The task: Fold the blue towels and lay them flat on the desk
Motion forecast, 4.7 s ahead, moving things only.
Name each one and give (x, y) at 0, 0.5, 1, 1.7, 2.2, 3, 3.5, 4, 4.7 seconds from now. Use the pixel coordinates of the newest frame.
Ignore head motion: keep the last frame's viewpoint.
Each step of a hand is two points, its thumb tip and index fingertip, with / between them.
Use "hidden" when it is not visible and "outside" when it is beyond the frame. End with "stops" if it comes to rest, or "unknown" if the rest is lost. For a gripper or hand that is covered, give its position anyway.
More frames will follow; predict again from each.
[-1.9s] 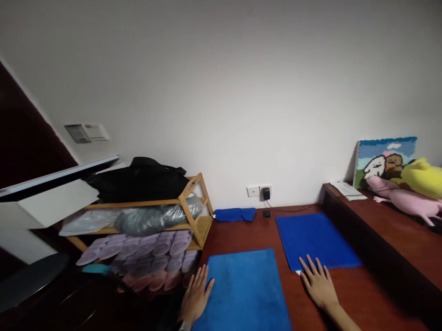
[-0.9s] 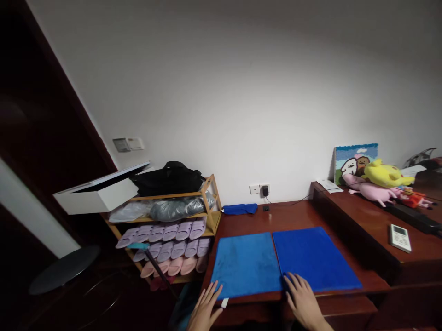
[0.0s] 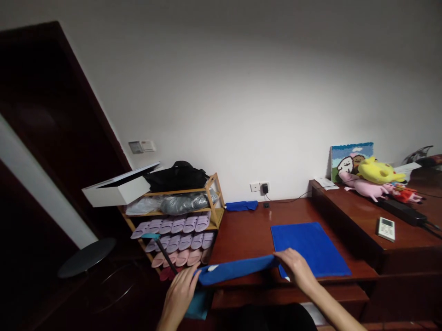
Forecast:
light blue towel: (238, 269) (289, 301) (308, 242) (307, 245) (307, 247) (300, 220) (299, 211) stops
dark blue towel: (242, 206) (242, 206) (242, 206) (242, 206) (242, 206) (242, 206) (242, 206) (241, 206) (261, 248)
left hand: (195, 278)/(202, 268) (236, 284)/(239, 288) (271, 215)/(270, 219) (284, 271)/(287, 275) (272, 275)/(274, 267) (227, 256)/(228, 247) (226, 259)/(228, 249) (226, 264)/(228, 253) (234, 257)/(232, 247)
right hand: (283, 262)/(273, 256) (349, 282)/(335, 275) (341, 212)/(336, 212) (350, 267)/(345, 268) (321, 260)/(318, 254) (291, 227)/(291, 220) (288, 214)/(288, 211) (248, 214)/(250, 210) (277, 275)/(272, 267)

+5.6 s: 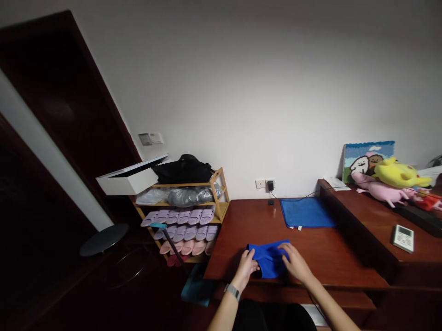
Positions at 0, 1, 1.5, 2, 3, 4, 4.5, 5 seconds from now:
dark blue towel: (269, 258) (276, 270) (280, 293) (279, 225) (274, 256) stops
left hand: (256, 246)/(255, 251) (195, 246)/(197, 244) (203, 265)/(202, 266) (209, 217)/(208, 219) (218, 280)/(223, 267) (230, 239)/(230, 232) (231, 232)/(230, 227) (232, 233)/(231, 226)
right hand: (283, 253)/(277, 247) (355, 227)/(349, 222) (373, 260)/(365, 257) (354, 211)/(349, 208) (349, 282)/(344, 280) (315, 237)/(317, 230) (318, 239)/(320, 231) (271, 235)/(271, 228)

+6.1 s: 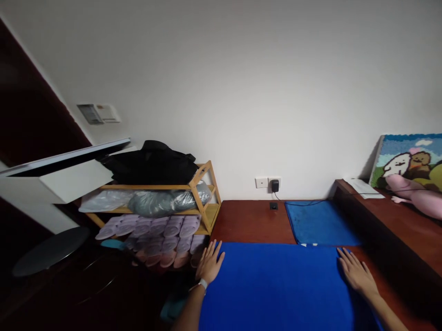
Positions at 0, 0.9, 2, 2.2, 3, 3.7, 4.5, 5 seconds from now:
left hand: (223, 253)/(221, 241) (222, 251)/(221, 240) (228, 300)/(229, 279) (228, 299)/(229, 278) (223, 262)/(223, 252) (224, 252)/(222, 241) unknown
right hand: (338, 260)/(337, 248) (333, 261)/(336, 250) (278, 304)/(280, 281) (337, 306)/(337, 286) (282, 274)/(281, 255) (342, 258)/(342, 247) (346, 254)/(342, 246) (349, 252)/(341, 248)

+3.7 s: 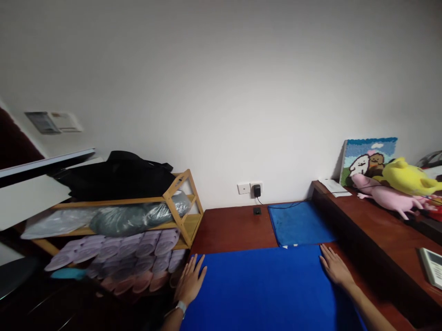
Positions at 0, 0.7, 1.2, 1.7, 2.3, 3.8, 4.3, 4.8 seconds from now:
dark blue towel: (266, 289) (266, 289) (264, 290) (252, 298) (232, 312) (221, 309) (251, 326) (263, 307)
right hand: (320, 258)/(320, 247) (324, 254)/(320, 246) (325, 252)/(320, 248) (306, 242)/(302, 239) (205, 250)/(199, 251) (252, 255)/(248, 250) (312, 275)/(301, 265) (339, 286)/(326, 276)

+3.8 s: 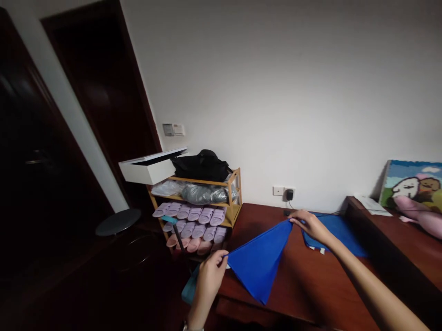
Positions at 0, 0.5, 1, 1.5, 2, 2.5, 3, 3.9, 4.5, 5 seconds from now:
dark blue towel: (262, 259) (295, 275) (308, 263) (326, 285) (335, 274) (300, 264) (280, 259) (262, 258) (281, 264) (282, 258)
left hand: (226, 256)/(229, 254) (247, 233)/(245, 231) (260, 237)/(258, 231) (266, 232)/(262, 224) (264, 238)/(260, 231) (258, 228)/(254, 226) (249, 233)/(250, 231) (222, 264)/(228, 261) (239, 287)/(245, 287) (238, 278)/(242, 281)
right hand: (292, 221)/(288, 220) (334, 234)/(327, 232) (352, 243)/(345, 242) (382, 250)/(373, 247) (389, 269)/(382, 267) (326, 228)/(322, 229) (291, 226)/(289, 227) (277, 284)/(279, 270) (303, 260)/(302, 250) (298, 251)/(301, 243)

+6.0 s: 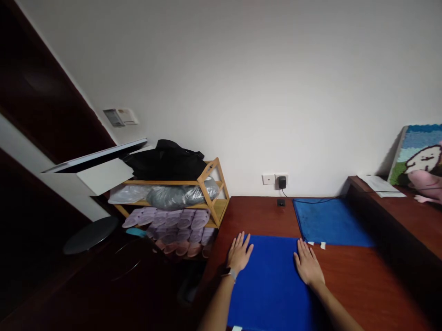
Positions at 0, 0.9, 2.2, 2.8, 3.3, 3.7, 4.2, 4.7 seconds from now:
left hand: (253, 245)/(251, 234) (276, 246)/(273, 232) (252, 246)/(247, 234) (300, 252)/(299, 238) (255, 245)/(251, 233) (255, 246)/(250, 234) (290, 253)/(288, 239) (255, 250)/(250, 236)

